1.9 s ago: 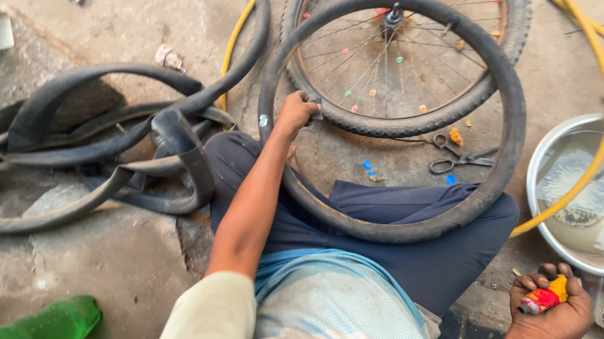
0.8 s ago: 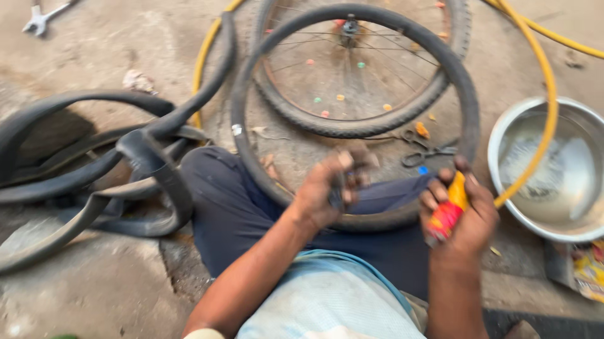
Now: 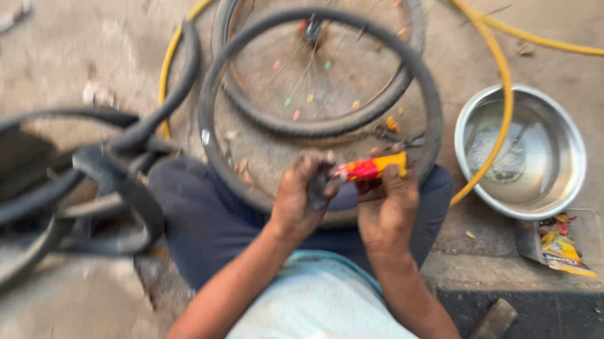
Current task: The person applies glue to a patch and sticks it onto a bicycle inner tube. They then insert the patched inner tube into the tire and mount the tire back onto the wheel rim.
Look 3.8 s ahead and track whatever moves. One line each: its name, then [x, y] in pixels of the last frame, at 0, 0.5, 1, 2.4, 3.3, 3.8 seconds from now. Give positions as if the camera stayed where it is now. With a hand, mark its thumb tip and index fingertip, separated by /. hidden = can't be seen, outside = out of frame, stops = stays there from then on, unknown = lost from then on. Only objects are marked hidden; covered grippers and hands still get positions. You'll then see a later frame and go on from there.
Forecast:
red and yellow glue tube: [372, 169] [376, 188] [376, 187] [392, 178] [408, 157] [373, 152]
small black rubber patch: [326, 185] [333, 181] [337, 179] [344, 184] [331, 176] [325, 173]
small black rubber patch: [318, 196] [324, 202] [327, 199] [340, 202] [344, 198] [327, 186]
small black glue cap: [326, 173] [324, 163] [328, 161] [339, 164] [353, 158] [324, 147]
left hand: [310, 159]/[322, 157] [311, 152]/[331, 162] [313, 150]/[334, 159] [326, 153]/[346, 163] [340, 153]/[354, 149] [317, 141]/[324, 141]
right hand: [398, 166]/[398, 148] [395, 182]/[409, 159] [393, 182]/[407, 157] [412, 175]/[431, 150] [428, 162]/[452, 138] [381, 159]/[415, 135]

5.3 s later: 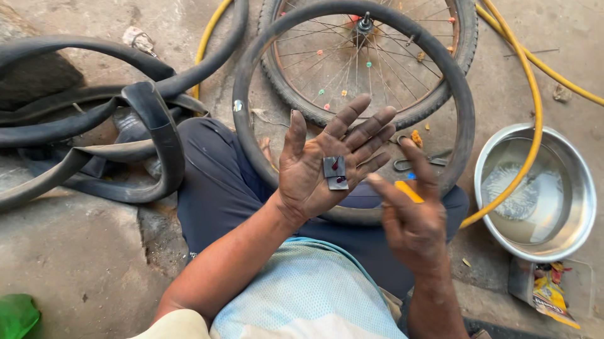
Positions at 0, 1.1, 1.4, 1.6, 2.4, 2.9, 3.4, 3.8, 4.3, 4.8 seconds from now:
red and yellow glue tube: [408, 192] [376, 186] [377, 193] [372, 193] [370, 192] [367, 232] [450, 255] [523, 290] [534, 280] [534, 280]
small black rubber patch: [334, 167] [331, 173] [330, 173] [329, 174] [325, 168] [314, 160] [281, 162] [255, 158] [299, 188] [335, 197]
small black rubber patch: [338, 183] [333, 189] [331, 189] [332, 192] [332, 187] [323, 180] [290, 183] [255, 177] [293, 201] [325, 216]
left hand: [292, 112]/[367, 100] [287, 118]/[364, 110] [284, 118]/[362, 108] [286, 123]/[363, 112] [291, 123]/[363, 113] [278, 118]/[345, 102] [242, 122]/[311, 111] [247, 125]/[278, 132] [317, 170]/[329, 170] [334, 153]/[370, 191]
right hand: [390, 196]/[374, 175] [359, 199]/[341, 182] [359, 203]/[341, 191] [354, 207]/[336, 189] [354, 204]/[335, 181] [361, 219]/[352, 206] [458, 248]/[471, 235] [539, 286]/[533, 277] [499, 269]/[514, 266] [344, 208]/[349, 188]

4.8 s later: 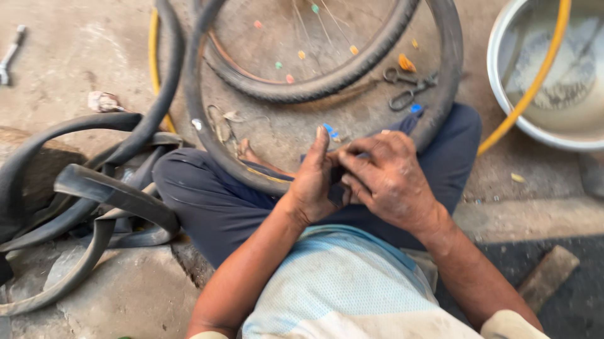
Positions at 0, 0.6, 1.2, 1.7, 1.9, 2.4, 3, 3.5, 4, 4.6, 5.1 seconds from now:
black bicycle inner tube: [425, 134] [395, 161] [402, 164] [380, 161] [390, 164] [401, 158] [402, 156] [404, 153] [420, 149] [421, 155] [416, 176]
small black rubber patch: [336, 171] [412, 149] [487, 175] [433, 183] [433, 181] [408, 181] [405, 176] [401, 167] [412, 164] [411, 172] [391, 211]
left hand: [318, 125]/[377, 148] [375, 162]/[382, 153] [388, 189]/[393, 156] [365, 200]/[379, 163] [373, 205]/[388, 166] [379, 213]/[393, 171] [379, 213]/[393, 171] [377, 205]/[396, 166] [390, 203]/[394, 172] [385, 210]/[399, 172] [364, 242]/[380, 202]
right hand: [350, 180]/[344, 158] [421, 157]/[424, 151] [495, 179]/[500, 174] [441, 193]/[450, 189] [431, 195]/[442, 200] [412, 183]/[421, 186] [408, 184]/[412, 186] [425, 166]/[428, 161] [402, 165]/[394, 147] [407, 184]/[393, 153] [548, 61]/[437, 48]

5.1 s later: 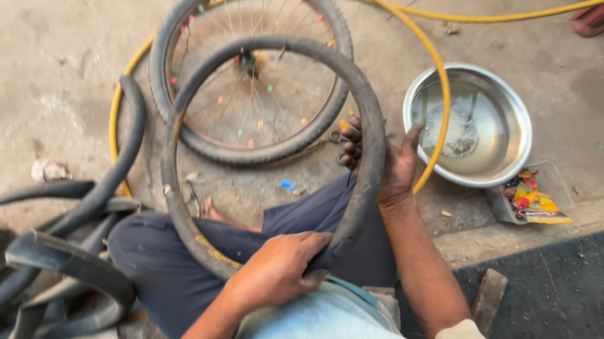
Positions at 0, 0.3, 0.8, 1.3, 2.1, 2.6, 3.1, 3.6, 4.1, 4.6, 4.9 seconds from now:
black bicycle inner tube: [357, 215] [325, 180] [275, 158] [246, 132] [258, 124] [268, 121] [308, 150] [317, 142] [318, 139] [319, 139] [325, 141]
small black rubber patch: hidden hidden hidden hidden hidden hidden [362, 153] [328, 157] [322, 157] [331, 155] [335, 159]
left hand: [322, 280]/[331, 240] [247, 207]/[254, 191] [221, 193]/[240, 168] [265, 177]/[278, 148] [292, 192]/[304, 160] [301, 185]/[302, 137] [337, 206]/[327, 166] [345, 213]/[337, 170] [344, 215]/[338, 170] [344, 212]/[340, 166] [345, 209]/[340, 176]
right hand: [429, 124]/[357, 117] [425, 171]/[353, 142] [263, 239]/[279, 202] [308, 194]/[288, 198] [316, 186]/[313, 178] [344, 171]/[336, 171] [373, 164]/[383, 164] [339, 166]/[343, 165] [334, 165]/[335, 163] [354, 161]/[344, 145] [316, 170]/[317, 151]

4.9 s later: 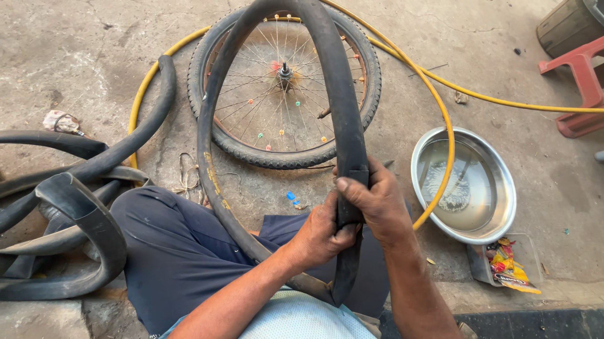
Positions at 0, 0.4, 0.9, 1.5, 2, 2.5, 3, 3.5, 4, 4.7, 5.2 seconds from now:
black bicycle inner tube: [351, 160] [366, 165] [383, 178] [357, 183] [352, 185] [360, 182] [363, 181] [352, 178] [318, 153] [298, 134] [336, 142]
small black rubber patch: [357, 179] [370, 184] [379, 200] [360, 199] [354, 204] [362, 204] [363, 205] [353, 181] [319, 138] hidden hidden
left hand: [353, 228]/[354, 197] [364, 244]/[370, 207] [372, 252]/[384, 214] [353, 158]/[366, 165] [346, 162]/[361, 173] [353, 157]/[368, 165] [356, 154]/[369, 162] [339, 151]/[361, 163] [294, 76]/[323, 92] [301, 121]/[313, 123] [336, 163]/[348, 144]
right hand: [341, 183]/[342, 167] [377, 141]/[349, 141] [354, 117]/[358, 115] [333, 133]/[336, 130] [323, 124]/[323, 120] [323, 117]/[322, 112] [325, 117]/[321, 110] [327, 141]/[322, 132] [298, 155]/[295, 147] [276, 178]/[281, 174] [340, 164]/[376, 100]

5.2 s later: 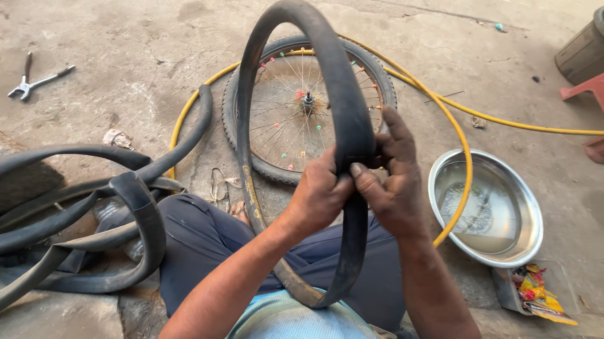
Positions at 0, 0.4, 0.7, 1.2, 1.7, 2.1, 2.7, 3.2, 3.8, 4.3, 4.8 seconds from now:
black bicycle inner tube: [355, 151] [357, 154] [356, 157] [363, 149] [353, 150] [357, 163] [366, 136] [364, 132] [363, 133] [367, 136] [368, 153]
left hand: [355, 169]/[366, 152] [350, 176]/[364, 161] [349, 180]/[360, 164] [362, 159]/[364, 152] [350, 148]/[357, 136] [347, 151]/[351, 143] [361, 149]/[362, 145] [354, 152]/[361, 151] [349, 153]/[360, 152] [354, 152]/[357, 143] [353, 175]/[363, 169]
right hand: [358, 170]/[390, 113] [356, 171]/[392, 115] [366, 177]/[395, 116] [358, 150]/[375, 119] [349, 138]/[365, 115] [348, 139]/[362, 120] [353, 138]/[365, 126] [353, 134]/[363, 127] [350, 147]/[365, 138] [361, 155]/[378, 119] [358, 166]/[370, 138]

